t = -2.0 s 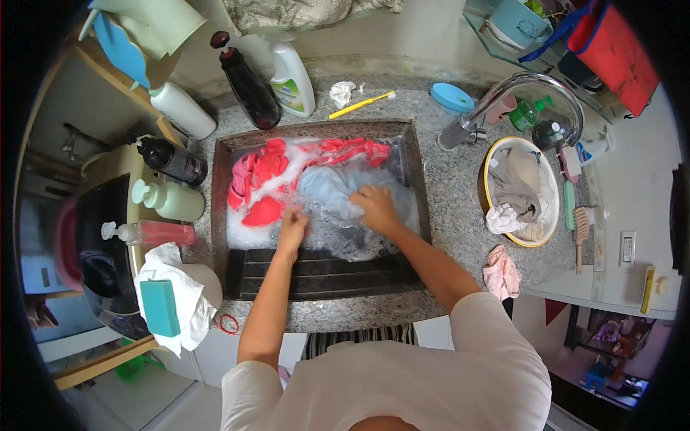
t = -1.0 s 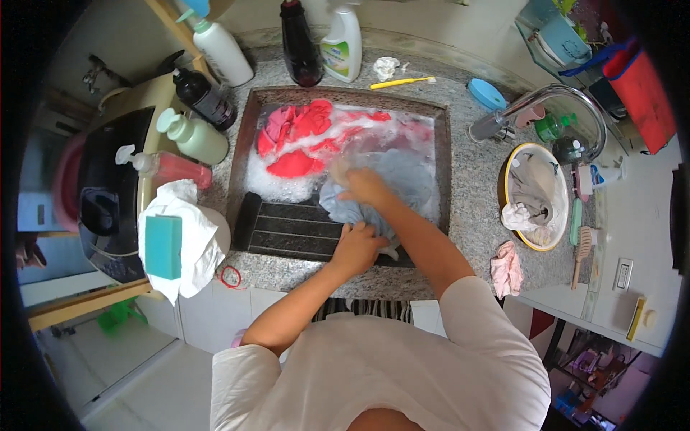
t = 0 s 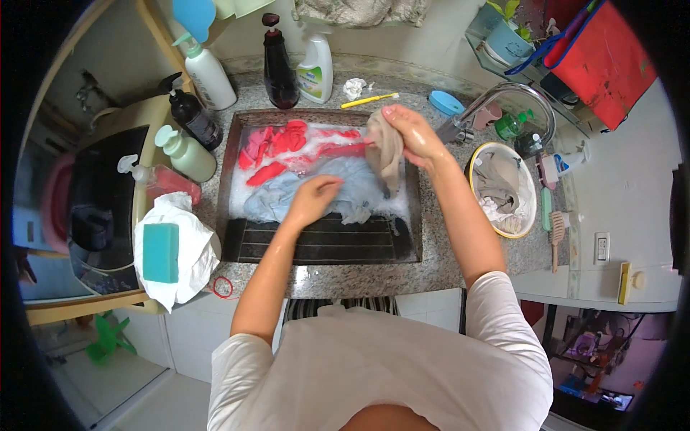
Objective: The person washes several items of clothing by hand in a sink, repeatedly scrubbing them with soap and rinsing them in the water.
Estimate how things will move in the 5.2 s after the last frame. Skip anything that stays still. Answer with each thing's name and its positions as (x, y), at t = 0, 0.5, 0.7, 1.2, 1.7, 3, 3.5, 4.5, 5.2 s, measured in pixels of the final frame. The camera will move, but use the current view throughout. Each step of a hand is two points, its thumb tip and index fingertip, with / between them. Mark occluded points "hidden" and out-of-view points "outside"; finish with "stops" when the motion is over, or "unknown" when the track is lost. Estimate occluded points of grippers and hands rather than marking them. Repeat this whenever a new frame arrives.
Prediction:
small beige garment: (385, 149) (346, 177) (337, 172) (341, 153) (344, 160) (336, 169) (345, 121) (327, 169) (332, 161)
left hand: (332, 186)/(335, 179) (341, 155)/(347, 153) (325, 135)/(334, 133) (319, 127)/(328, 127) (337, 159)/(341, 142) (329, 162)/(324, 167) (347, 106)/(338, 108) (321, 173)/(320, 169) (321, 148)/(325, 154)
right hand: (386, 111)/(377, 116) (354, 154)/(352, 142) (371, 141)/(365, 132) (371, 131)/(361, 132) (364, 128)/(351, 128) (345, 165)/(346, 164) (343, 83)/(343, 90) (339, 158)/(341, 155) (342, 149)/(347, 147)

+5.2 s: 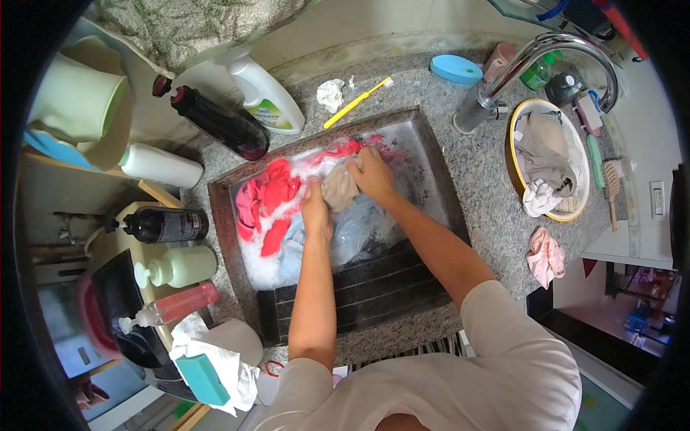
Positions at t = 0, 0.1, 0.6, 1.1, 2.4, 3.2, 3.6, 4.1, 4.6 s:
small beige garment: (340, 185) (331, 187) (307, 210) (328, 185) (329, 191) (345, 189) (326, 202) (343, 195) (324, 207)
left hand: (319, 181)/(328, 183) (322, 188)/(323, 192) (307, 195)/(319, 191) (324, 191)/(317, 179) (339, 192)/(339, 190) (343, 193)/(339, 187) (324, 182)/(335, 186) (333, 191)/(335, 184) (325, 189)/(333, 184)
right hand: (345, 172)/(350, 165) (339, 186)/(342, 172) (298, 238)/(296, 234) (343, 185)/(344, 177) (352, 177)/(348, 172) (356, 188)/(358, 177) (321, 198)/(324, 195) (354, 183)/(357, 177) (313, 231)/(313, 227)

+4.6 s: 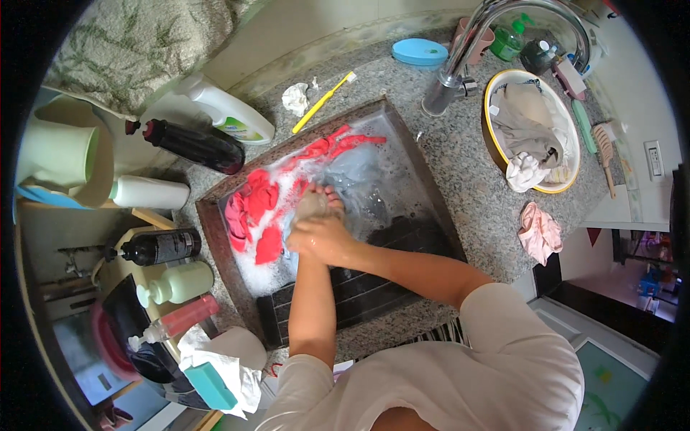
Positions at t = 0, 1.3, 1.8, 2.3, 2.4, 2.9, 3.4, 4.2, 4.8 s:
small beige garment: (313, 206) (348, 193) (318, 207) (342, 192) (346, 199) (340, 199) (348, 194) (349, 208) (375, 206)
left hand: (313, 189)/(320, 183) (332, 183)/(342, 180) (312, 191)/(324, 189) (335, 196)/(334, 185) (331, 201)/(332, 194) (319, 186)/(341, 181) (333, 192)/(337, 190) (380, 213)/(378, 213) (396, 212)/(390, 195)
right hand: (304, 230)/(304, 226) (352, 178)/(355, 173) (301, 228)/(304, 223) (352, 194)/(352, 187) (347, 197)/(348, 191) (321, 205)/(324, 199) (344, 187)/(350, 186) (334, 215)/(331, 205) (358, 180)/(366, 198)

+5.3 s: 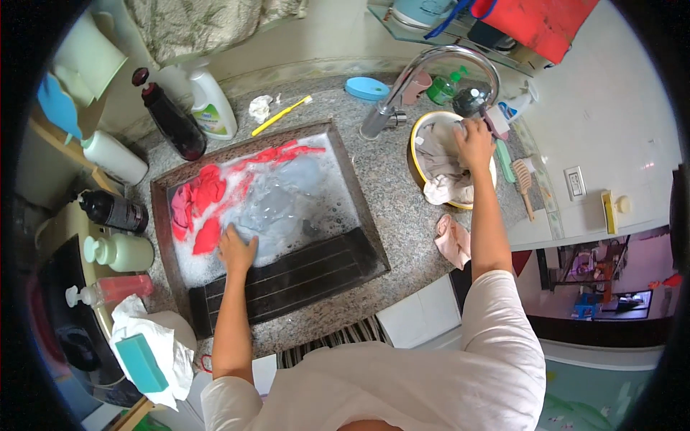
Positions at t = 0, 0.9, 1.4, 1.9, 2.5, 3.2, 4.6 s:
light blue garment: (275, 205) (290, 226) (305, 222) (307, 231) (319, 228) (267, 215) (253, 121)
small beige garment: (465, 138) (452, 144) stops
left hand: (251, 240)/(227, 227) (325, 286)/(319, 254) (324, 238)/(314, 229) (340, 263)/(338, 239) (261, 208)/(256, 200) (174, 186)/(174, 170) unknown
right hand: (455, 129)/(463, 122) (313, 185)/(303, 184) (343, 194)/(340, 188) (347, 214)/(345, 217) (374, 192)/(368, 172) (338, 170)/(339, 148) unknown

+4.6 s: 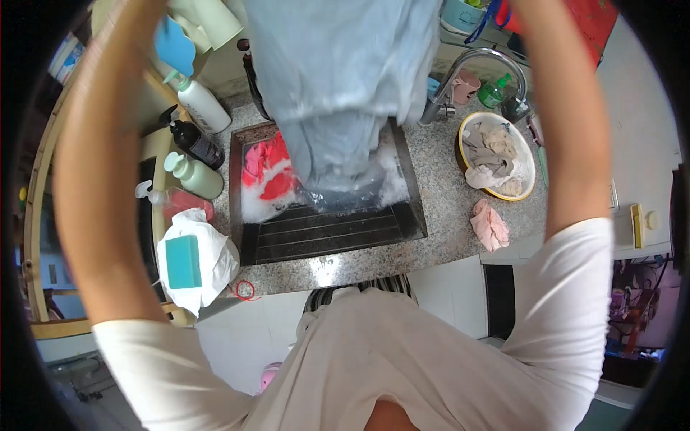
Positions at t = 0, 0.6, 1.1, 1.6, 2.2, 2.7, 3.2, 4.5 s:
light blue garment: (340, 81) (333, 175) (340, 176) (337, 143) (342, 153) (324, 46) (336, 71) (335, 168)
left hand: outside (323, 172)/(316, 166) (320, 175)/(315, 178) (276, 112)/(277, 118) (271, 137)/(267, 132) unknown
right hand: outside (340, 177)/(333, 161) (342, 175)/(342, 171) (376, 107)/(371, 107) (394, 123)/(388, 122) unknown

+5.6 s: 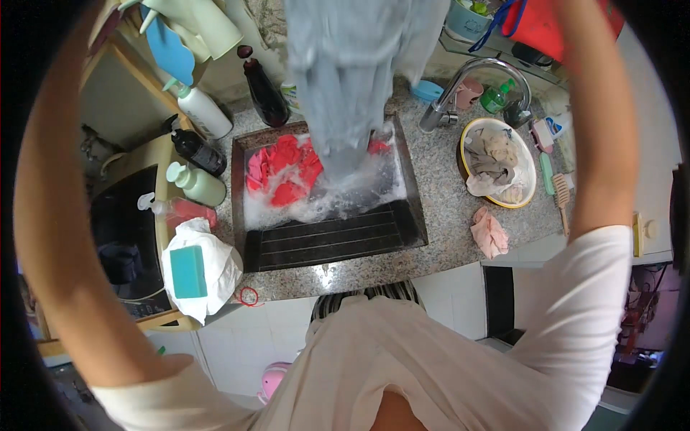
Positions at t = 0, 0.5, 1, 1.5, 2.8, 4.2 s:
light blue garment: (350, 70) (344, 173) (344, 198) (342, 156) stops
left hand: outside (332, 181)/(338, 158) (329, 188)/(324, 180) (297, 160)/(295, 158) (292, 112)/(296, 120) (290, 121)/(297, 131)

